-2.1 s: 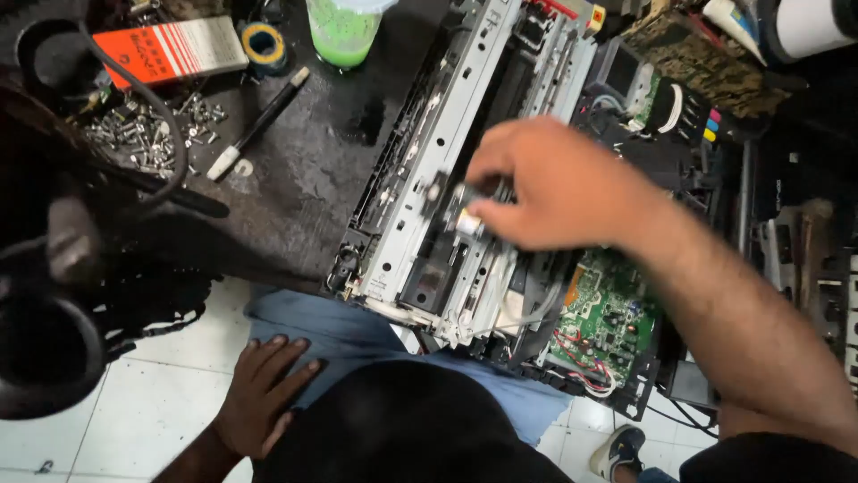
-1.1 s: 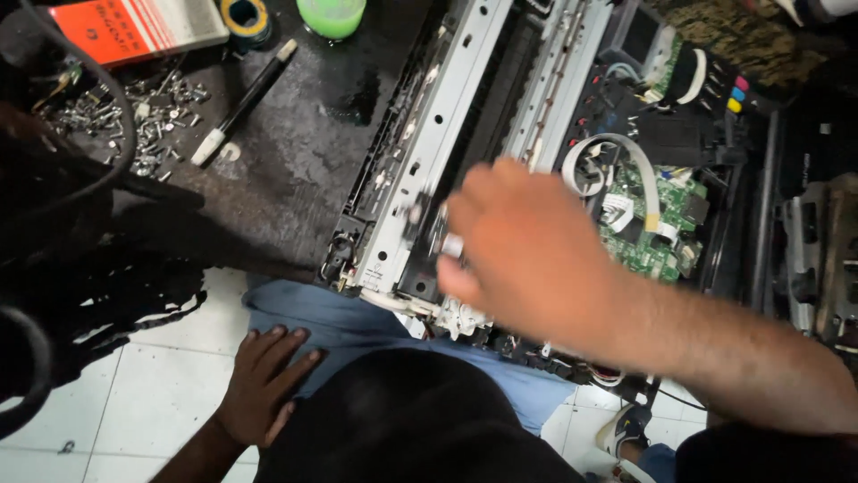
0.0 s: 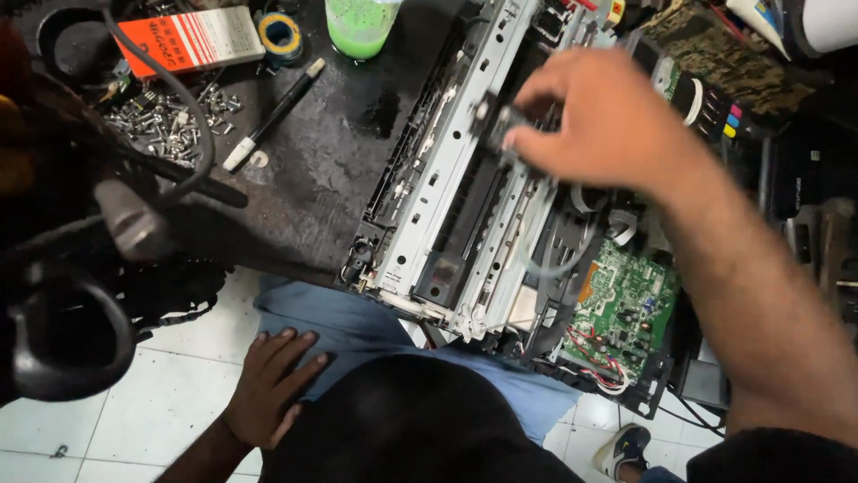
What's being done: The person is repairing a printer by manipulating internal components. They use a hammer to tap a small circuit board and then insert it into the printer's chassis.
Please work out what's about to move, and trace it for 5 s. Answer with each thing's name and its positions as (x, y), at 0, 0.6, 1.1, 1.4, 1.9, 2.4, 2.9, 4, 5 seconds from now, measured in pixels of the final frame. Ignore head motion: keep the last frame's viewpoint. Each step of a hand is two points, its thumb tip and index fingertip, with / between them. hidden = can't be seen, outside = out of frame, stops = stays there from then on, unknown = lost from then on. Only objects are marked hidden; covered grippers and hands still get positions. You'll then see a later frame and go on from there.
black print head carriage: (509, 129) (455, 282) (452, 284) (454, 284) (447, 283) (450, 282) (447, 283) (484, 184) (502, 148)
right hand: (504, 136)/(507, 112) (445, 305)/(448, 256) (438, 331)/(464, 268) (445, 336)/(458, 262) (453, 357)/(443, 332) (465, 365)/(451, 307) (464, 369)/(454, 316) (472, 209)/(490, 190) (491, 179)/(507, 142)

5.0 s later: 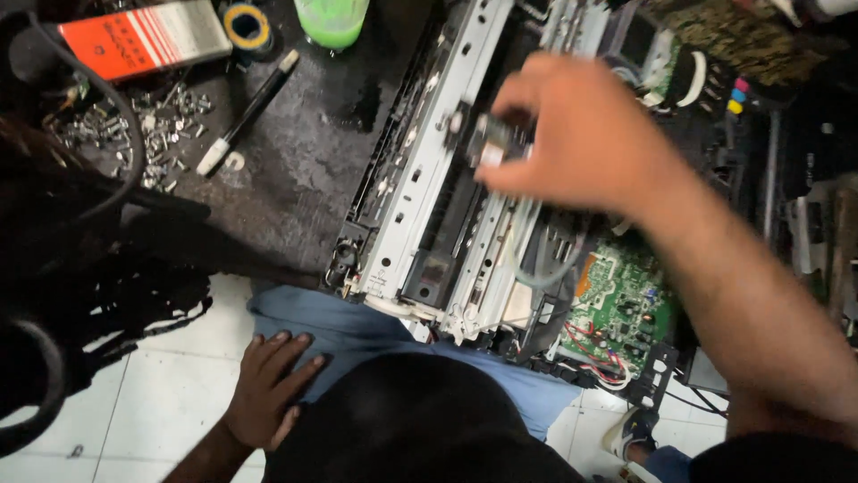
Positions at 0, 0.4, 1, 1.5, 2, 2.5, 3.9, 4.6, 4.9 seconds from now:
black print head carriage: (489, 140) (436, 287) (536, 38) outside (476, 186) (442, 287) outside (448, 273) (439, 289)
right hand: (480, 173)/(495, 132) (434, 315)/(469, 285) (524, 63)/(527, 38) (541, 7)/outside (465, 190)/(458, 169) (438, 339)/(433, 251) outside (483, 249)/(432, 229) (465, 284)/(423, 244)

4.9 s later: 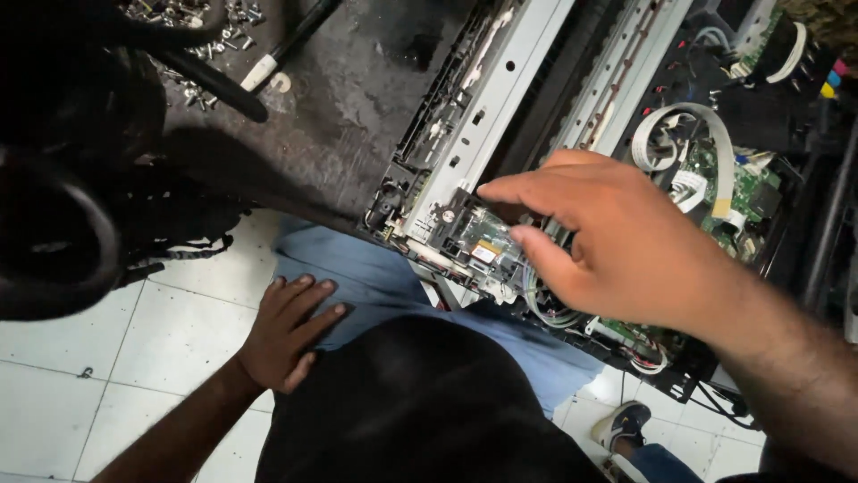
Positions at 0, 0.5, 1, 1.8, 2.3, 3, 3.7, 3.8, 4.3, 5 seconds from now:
black print head carriage: (488, 241) (483, 239) (574, 70) outside outside (489, 239) (510, 190) (557, 102) outside (576, 62)
right hand: (517, 238)/(477, 192) (470, 281)/(478, 185) (557, 111)/outside outside outside (482, 291)/(500, 218) (493, 216)/(521, 169) (539, 129)/(564, 68) outside (555, 101)/(574, 49)

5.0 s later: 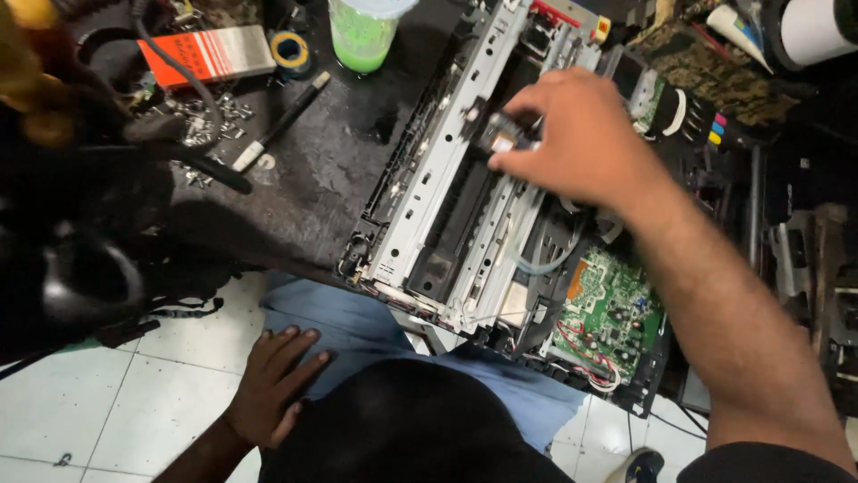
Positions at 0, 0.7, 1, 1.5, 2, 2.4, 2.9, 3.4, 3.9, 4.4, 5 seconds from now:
black print head carriage: (503, 134) (468, 229) stops
small green circuit board with ribbon cable: hidden (677, 267) (677, 267) (677, 267) (677, 267) (677, 267) (677, 267) (677, 267) (776, 213) (672, 233) (574, 198)
left hand: (302, 403)/(325, 357) (298, 405)/(319, 358) (303, 404)/(322, 356) (318, 421)/(332, 364) (309, 425)/(333, 378) (311, 415)/(339, 371) (374, 346)/(381, 346) (360, 350)/(369, 347) (354, 349)/(367, 345) (484, 350)/(506, 316) (548, 275)/(541, 217)
right hand: (487, 165)/(498, 125) (812, 297)/(788, 265) (771, 453)/(731, 443) (603, 409)/(593, 405) (591, 404)/(591, 399) (592, 402)/(577, 406) (668, 440)/(648, 443) (681, 296)/(698, 245) (775, 251)/(841, 187) (715, 283)/(697, 238) (625, 249)/(615, 168)

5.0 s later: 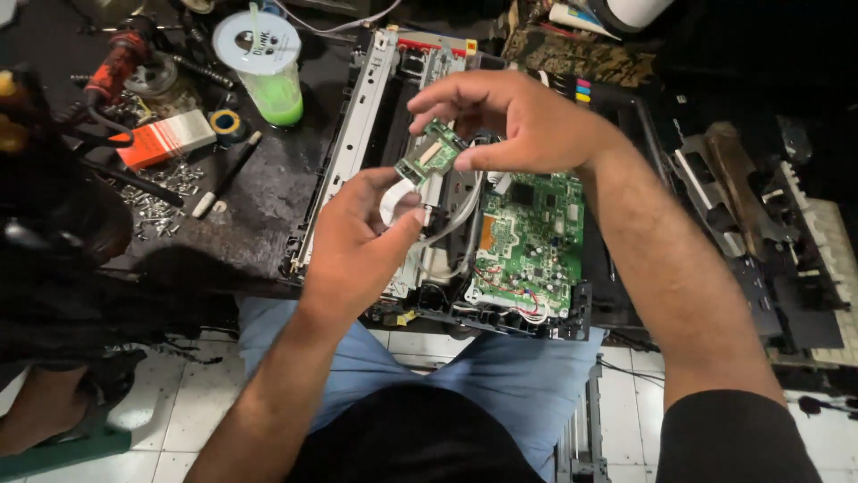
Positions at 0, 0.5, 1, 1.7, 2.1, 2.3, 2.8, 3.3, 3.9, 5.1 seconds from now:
small green circuit board with ribbon cable: (430, 153) hidden hidden (401, 174) (394, 181) (400, 178) (404, 183) (386, 179) (401, 160) (369, 175)
left hand: (418, 210)/(408, 173) (436, 216)/(418, 175) (458, 220)/(445, 180) (379, 196)/(336, 142) (374, 172)/(384, 172) (366, 166)/(373, 146) (380, 187)/(386, 164) (353, 189)/(362, 164) (367, 152)/(395, 151) (357, 167)/(356, 159)
right hand: (452, 166)/(413, 107) (442, 135)/(417, 91) (436, 187)/(423, 187) (447, 172)/(427, 167) (443, 153)/(429, 153) (449, 165)/(433, 151) (475, 187)/(451, 149) (439, 194)/(426, 166) (421, 164)/(410, 175) (449, 186)/(411, 166)

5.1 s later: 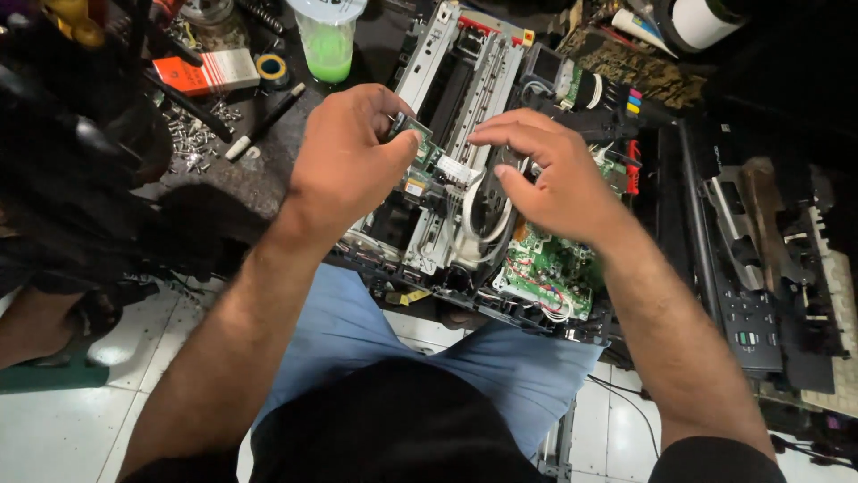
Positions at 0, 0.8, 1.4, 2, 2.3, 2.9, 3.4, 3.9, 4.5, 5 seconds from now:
small green circuit board with ribbon cable: (417, 145) (438, 163) (425, 152) (444, 156) (476, 171) (485, 151) (513, 158) (512, 170) (516, 189) (515, 213)
worn wooden-handled brush: (768, 215) (768, 215) (768, 215) (768, 215) (768, 215) (771, 200) (828, 185) (753, 286) (595, 307) (603, 270)
left hand: (413, 133)/(412, 125) (428, 144)/(402, 100) (272, 312)/(282, 300) (431, 171)/(419, 155) (486, 192)/(481, 110) (492, 155)/(480, 84) (514, 161)/(534, 105) (482, 140)/(541, 119) (488, 160)/(552, 146) (511, 168)/(563, 163)
right hand: (502, 168)/(469, 142) (453, 188)/(435, 146) (438, 178)/(429, 151) (457, 178)/(461, 155) (484, 200)/(496, 165) (762, 215)/(781, 212) (826, 210)/(845, 198) (759, 349)/(770, 312) (595, 326)/(595, 318) (610, 308)/(607, 285)

